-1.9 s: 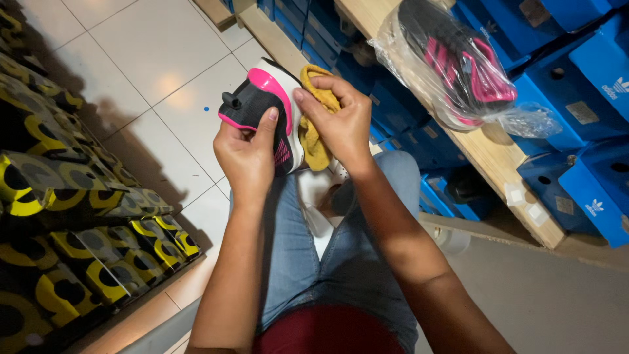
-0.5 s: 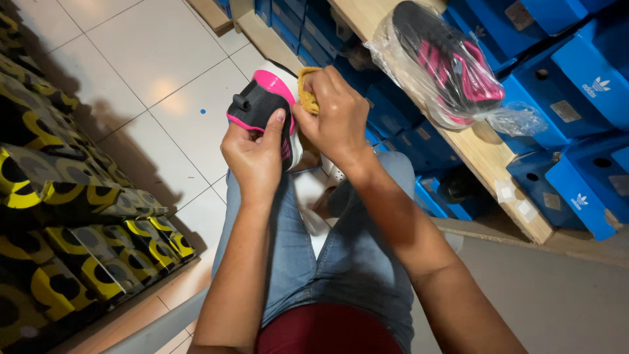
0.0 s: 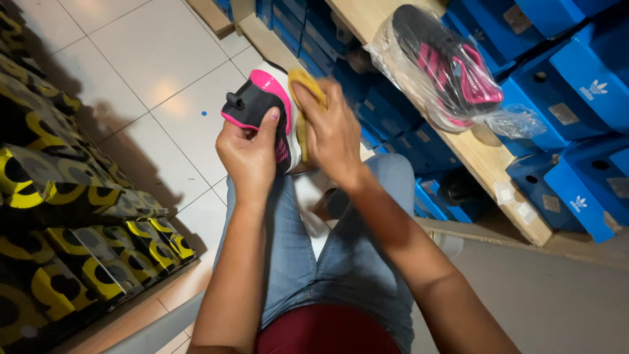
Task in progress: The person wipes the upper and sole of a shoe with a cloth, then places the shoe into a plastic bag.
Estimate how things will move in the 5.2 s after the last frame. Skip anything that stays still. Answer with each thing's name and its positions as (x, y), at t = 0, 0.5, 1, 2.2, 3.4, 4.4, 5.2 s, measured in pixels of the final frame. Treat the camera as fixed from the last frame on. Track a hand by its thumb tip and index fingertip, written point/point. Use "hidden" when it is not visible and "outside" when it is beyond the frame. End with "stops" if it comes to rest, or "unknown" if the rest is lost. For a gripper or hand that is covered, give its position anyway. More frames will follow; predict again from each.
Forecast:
dark gray and pink sneaker with white sole: (270, 110) (281, 115) (295, 123) (255, 187) (244, 186) (248, 184) (250, 172)
yellow cloth: (304, 103) (304, 79) (329, 143) (310, 211) (249, 121) (270, 212) (282, 204)
left hand: (273, 122)/(261, 118) (306, 131)/(295, 121) (314, 144)/(305, 136) (279, 264)/(265, 252) (221, 214)/(226, 211) (214, 208)/(224, 210) (215, 193)/(234, 189)
right hand: (312, 114)/(294, 91) (310, 106)/(284, 87) (327, 120)/(300, 98) (324, 221)/(298, 217) (273, 132)/(239, 113) (276, 231)/(243, 219) (289, 229)/(263, 206)

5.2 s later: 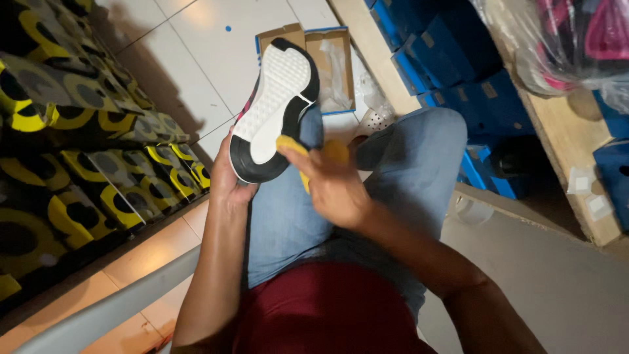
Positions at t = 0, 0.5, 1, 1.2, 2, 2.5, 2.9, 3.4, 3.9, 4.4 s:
dark gray and pink sneaker with white sole: (273, 110) (273, 110) (278, 110) (275, 109) (278, 97) (279, 103) (273, 117) (275, 126) (271, 115) (267, 125)
yellow cloth: (307, 155) (301, 160) (306, 171) (269, 165) (240, 141) (259, 121) (309, 110) (289, 76) (319, 100) (289, 97)
left hand: (232, 131)/(253, 128) (237, 134)/(254, 137) (242, 127)/(252, 139) (242, 130)/(252, 141) (233, 139)/(246, 145) (238, 135)/(249, 140) (238, 133)/(248, 139) (248, 135)/(252, 136) (238, 138)/(247, 138) (228, 146)/(241, 141)
right hand: (311, 183)/(285, 155) (315, 176)/(275, 157) (319, 199)/(292, 187) (276, 196)/(256, 181) (240, 169)/(219, 155) (262, 147)/(253, 136) (302, 94)/(292, 73) (300, 100)/(277, 81) (329, 120)/(299, 101) (300, 118)/(268, 101)

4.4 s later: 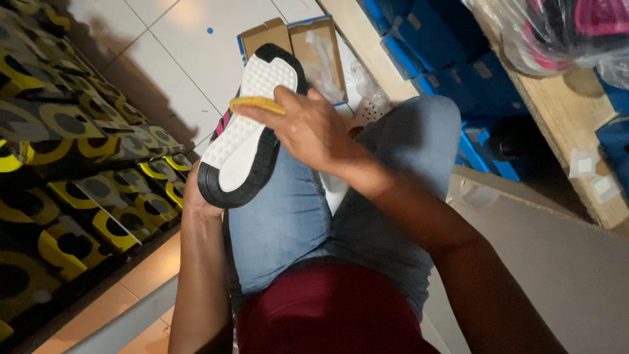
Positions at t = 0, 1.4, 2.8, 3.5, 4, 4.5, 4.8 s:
dark gray and pink sneaker with white sole: (250, 130) (254, 128) (251, 116) (249, 127) (267, 124) (264, 120) (246, 116)
yellow cloth: (259, 104) (270, 114) (246, 168) (310, 81) (331, 117) (303, 114) (275, 95)
left hand: (212, 157)/(225, 149) (214, 152)/(225, 149) (212, 151)/(228, 145) (211, 149)/(226, 146) (262, 157)/(210, 102) (281, 167)/(256, 92) (270, 156)/(235, 94)
right hand: (275, 124)/(237, 112) (289, 131)/(251, 121) (251, 196)/(220, 184) (319, 94)/(286, 65) (327, 99)/(308, 67) (304, 134)/(277, 121) (287, 121)/(257, 101)

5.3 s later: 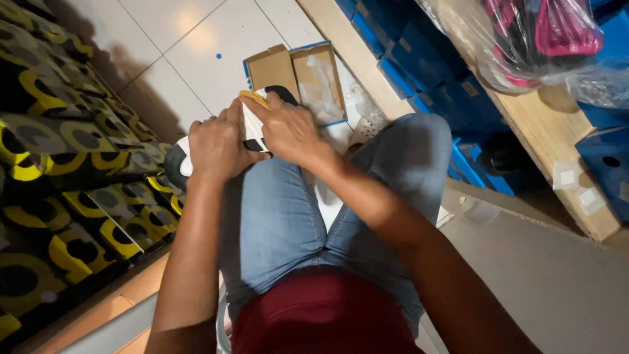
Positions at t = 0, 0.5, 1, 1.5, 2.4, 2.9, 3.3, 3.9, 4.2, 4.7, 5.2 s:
dark gray and pink sneaker with white sole: (241, 134) (250, 134) (253, 135) (250, 133) (246, 132) (244, 132) (245, 136) (243, 133) (245, 131) (240, 124) (220, 119)
yellow cloth: (255, 98) (299, 144) (307, 151) (303, 134) (306, 131) (303, 133) (287, 95) (297, 106) (305, 132) (294, 149) (341, 149)
left hand: (265, 165)/(237, 106) (268, 166)/(243, 106) (270, 169)/(247, 108) (269, 168)/(245, 109) (265, 168)/(237, 111) (263, 170)/(234, 111) (267, 169)/(239, 115) (266, 167)/(236, 111) (267, 166)/(234, 110) (265, 160)/(229, 102) (252, 156)/(197, 96)
right hand: (265, 126)/(237, 99) (286, 139)/(255, 115) (295, 141)/(266, 117) (295, 138)/(277, 116) (312, 157)/(285, 138) (315, 158)/(290, 136) (294, 121)/(272, 90) (310, 130)/(283, 92) (319, 148)/(296, 113) (311, 172)/(281, 148) (338, 144)/(329, 111)

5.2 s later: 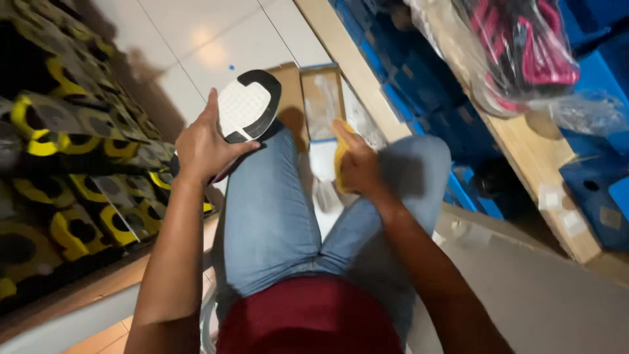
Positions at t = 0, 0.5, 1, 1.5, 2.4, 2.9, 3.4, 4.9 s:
dark gray and pink sneaker with white sole: (232, 118) (251, 113) (307, 152) (326, 161) (332, 158) (332, 157) (338, 160) (340, 158)
yellow cloth: (342, 157) (356, 157) (355, 106) (378, 87) (400, 92) (396, 93) (377, 97) (384, 99)
left hand: (258, 155)/(214, 95) (235, 135)/(244, 93) (293, 169)/(307, 138) (317, 185)/(325, 113) (323, 183)/(326, 107) (321, 181)/(327, 109) (325, 175)/(334, 112) (320, 174)/(341, 117)
right hand: (339, 153)/(334, 122) (373, 138)/(372, 124) (372, 128)/(356, 108) (382, 107)/(379, 108) (379, 96)/(383, 83) (380, 97)/(378, 81) (385, 135)/(358, 112) (385, 125)/(365, 114)

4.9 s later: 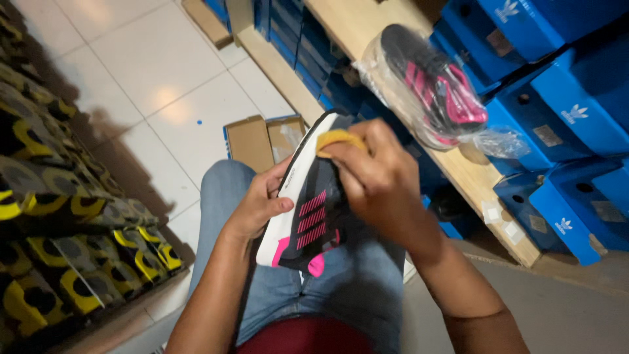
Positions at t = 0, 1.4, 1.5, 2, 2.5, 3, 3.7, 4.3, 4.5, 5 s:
dark gray and pink sneaker with white sole: (309, 195) (281, 192) (278, 183) (278, 191) (285, 215) (269, 198) (263, 205) (252, 197) (239, 197) (231, 176)
yellow cloth: (340, 142) (315, 136) (321, 139) (336, 196) (314, 252) (311, 196) (281, 175) (276, 202) (246, 180) (240, 197)
left hand: (293, 210)/(305, 161) (295, 215)/(268, 153) (296, 221)/(253, 149) (284, 233)/(231, 164) (308, 252)/(260, 174) (286, 230)/(262, 166) (275, 241)/(253, 166) (265, 225)/(256, 167) (253, 220)/(239, 161) (240, 210)/(210, 149)
right hand: (344, 162)/(326, 154) (326, 157)/(307, 154) (334, 165)/(312, 150) (347, 219)/(333, 196) (328, 265)/(317, 250) (327, 225)/(302, 198) (293, 206)/(269, 182) (285, 229)/(269, 218) (270, 200)/(237, 195) (260, 221)/(232, 212)

